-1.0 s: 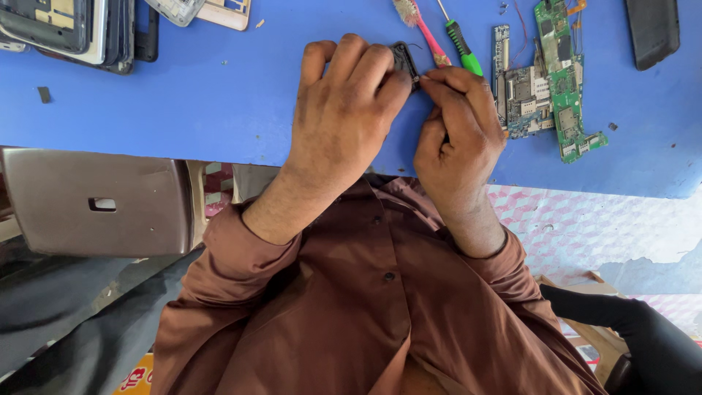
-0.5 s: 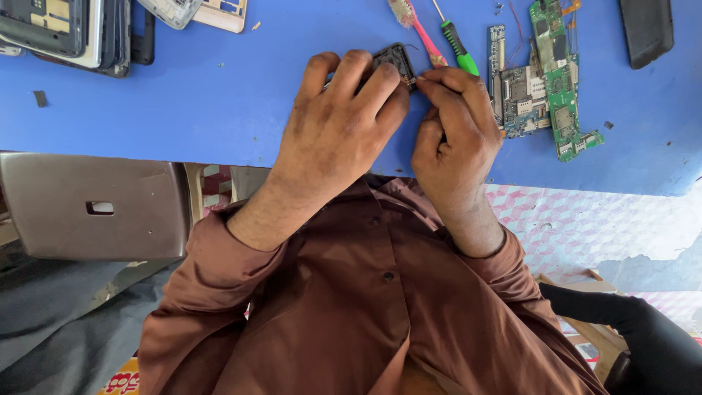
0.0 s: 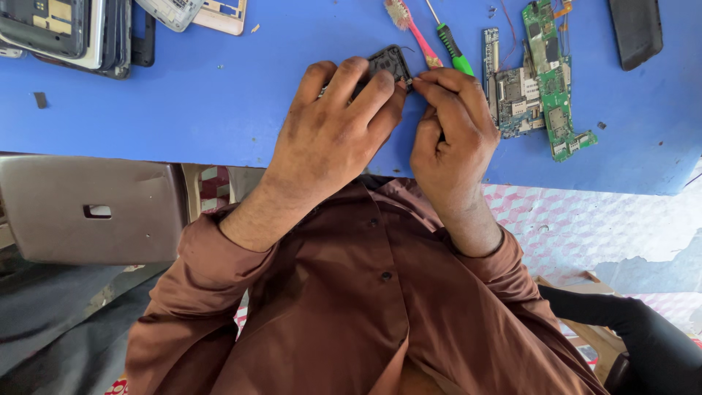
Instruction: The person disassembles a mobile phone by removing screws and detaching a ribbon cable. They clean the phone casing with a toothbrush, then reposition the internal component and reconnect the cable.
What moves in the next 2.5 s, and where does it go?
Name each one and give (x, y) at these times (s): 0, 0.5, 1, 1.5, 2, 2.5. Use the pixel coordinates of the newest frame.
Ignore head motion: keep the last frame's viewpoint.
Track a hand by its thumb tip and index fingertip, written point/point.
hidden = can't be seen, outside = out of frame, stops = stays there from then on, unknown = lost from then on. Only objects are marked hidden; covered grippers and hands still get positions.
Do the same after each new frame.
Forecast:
left hand: (384, 108)/(384, 92) (387, 106)/(387, 91) (388, 98)/(388, 92) (392, 116)/(382, 84) (397, 134)/(391, 99) (393, 131)/(390, 97)
right hand: (438, 107)/(420, 81) (440, 111)/(420, 85) (440, 112)/(422, 86) (451, 118)/(429, 86) (443, 116)/(422, 84) (443, 116)/(422, 86)

